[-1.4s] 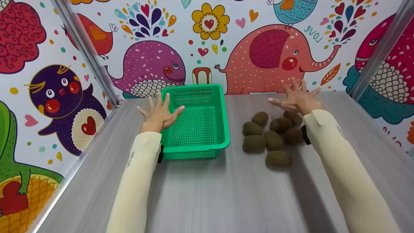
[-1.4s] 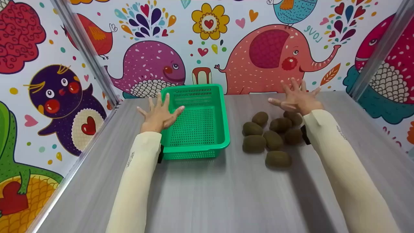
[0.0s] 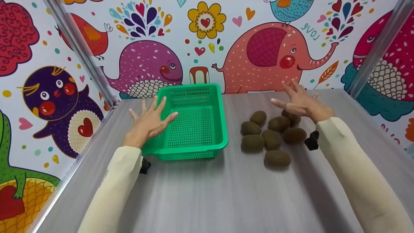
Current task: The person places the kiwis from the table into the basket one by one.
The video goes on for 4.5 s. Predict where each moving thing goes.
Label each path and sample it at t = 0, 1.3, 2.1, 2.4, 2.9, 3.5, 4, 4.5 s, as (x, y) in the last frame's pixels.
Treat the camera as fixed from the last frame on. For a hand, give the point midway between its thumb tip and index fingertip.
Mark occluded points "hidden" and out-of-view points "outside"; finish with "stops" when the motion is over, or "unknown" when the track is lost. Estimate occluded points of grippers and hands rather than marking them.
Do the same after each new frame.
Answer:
brown kiwi: (294, 135) (294, 135) (294, 135) (293, 136) (291, 135) (289, 127) (280, 124) (275, 118)
left hand: (170, 107) (144, 132) (145, 133) stops
right hand: (276, 94) (291, 123) (295, 133) (295, 136) (292, 136) (291, 128) (285, 124) (275, 117)

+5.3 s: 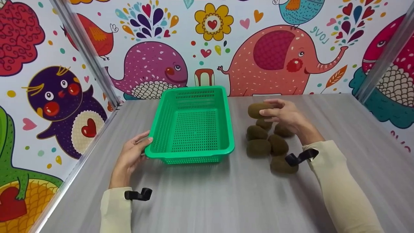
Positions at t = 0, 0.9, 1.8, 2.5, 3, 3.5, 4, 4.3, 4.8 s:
brown kiwi: (261, 111) (232, 104) (206, 102) (203, 110) (205, 111) (208, 115) stops
right hand: (261, 109) (232, 103) (207, 102) (205, 110) (210, 111) (207, 107) (208, 99) (222, 92) (251, 97)

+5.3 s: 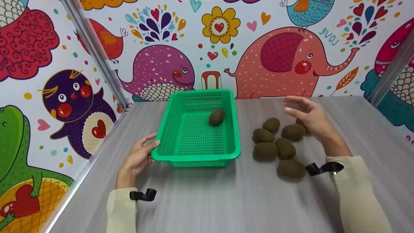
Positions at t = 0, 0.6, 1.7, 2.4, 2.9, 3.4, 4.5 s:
brown kiwi: (303, 124) (303, 124) (303, 124) (307, 124) (310, 124) (309, 117) (285, 112)
right hand: (285, 106) (309, 107) (310, 121) (310, 125) (311, 122) (311, 116) (290, 110)

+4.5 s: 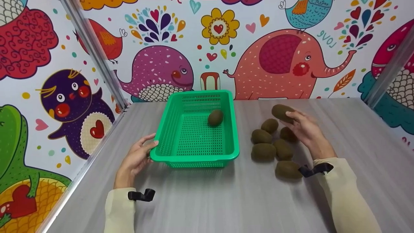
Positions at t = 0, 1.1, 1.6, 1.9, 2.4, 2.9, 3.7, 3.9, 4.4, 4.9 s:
brown kiwi: (283, 113) (255, 95) (236, 91) (229, 92) (220, 96) (211, 100) (206, 111) (205, 111) (193, 114) (193, 114)
right hand: (288, 111) (260, 92) (239, 89) (233, 90) (222, 94) (214, 99) (210, 110) (211, 110) (205, 111) (206, 104)

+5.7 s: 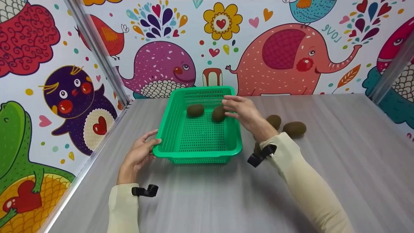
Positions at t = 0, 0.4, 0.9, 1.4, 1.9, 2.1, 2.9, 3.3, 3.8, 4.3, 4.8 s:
right hand: (224, 101) (236, 104) (251, 110) (264, 112) (275, 112) (282, 111) (301, 113) (304, 117) (302, 123) (298, 125) (297, 128)

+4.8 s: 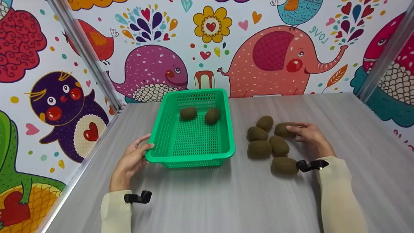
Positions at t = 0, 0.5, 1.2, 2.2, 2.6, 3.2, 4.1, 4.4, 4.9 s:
brown kiwi: (286, 130) (290, 130) (289, 122) (269, 117) (262, 115) (244, 106) (213, 100) (205, 101) (198, 106)
right hand: (289, 128) (291, 128) (290, 121) (275, 113) (269, 113) (251, 101) (219, 96) (210, 96) (205, 102)

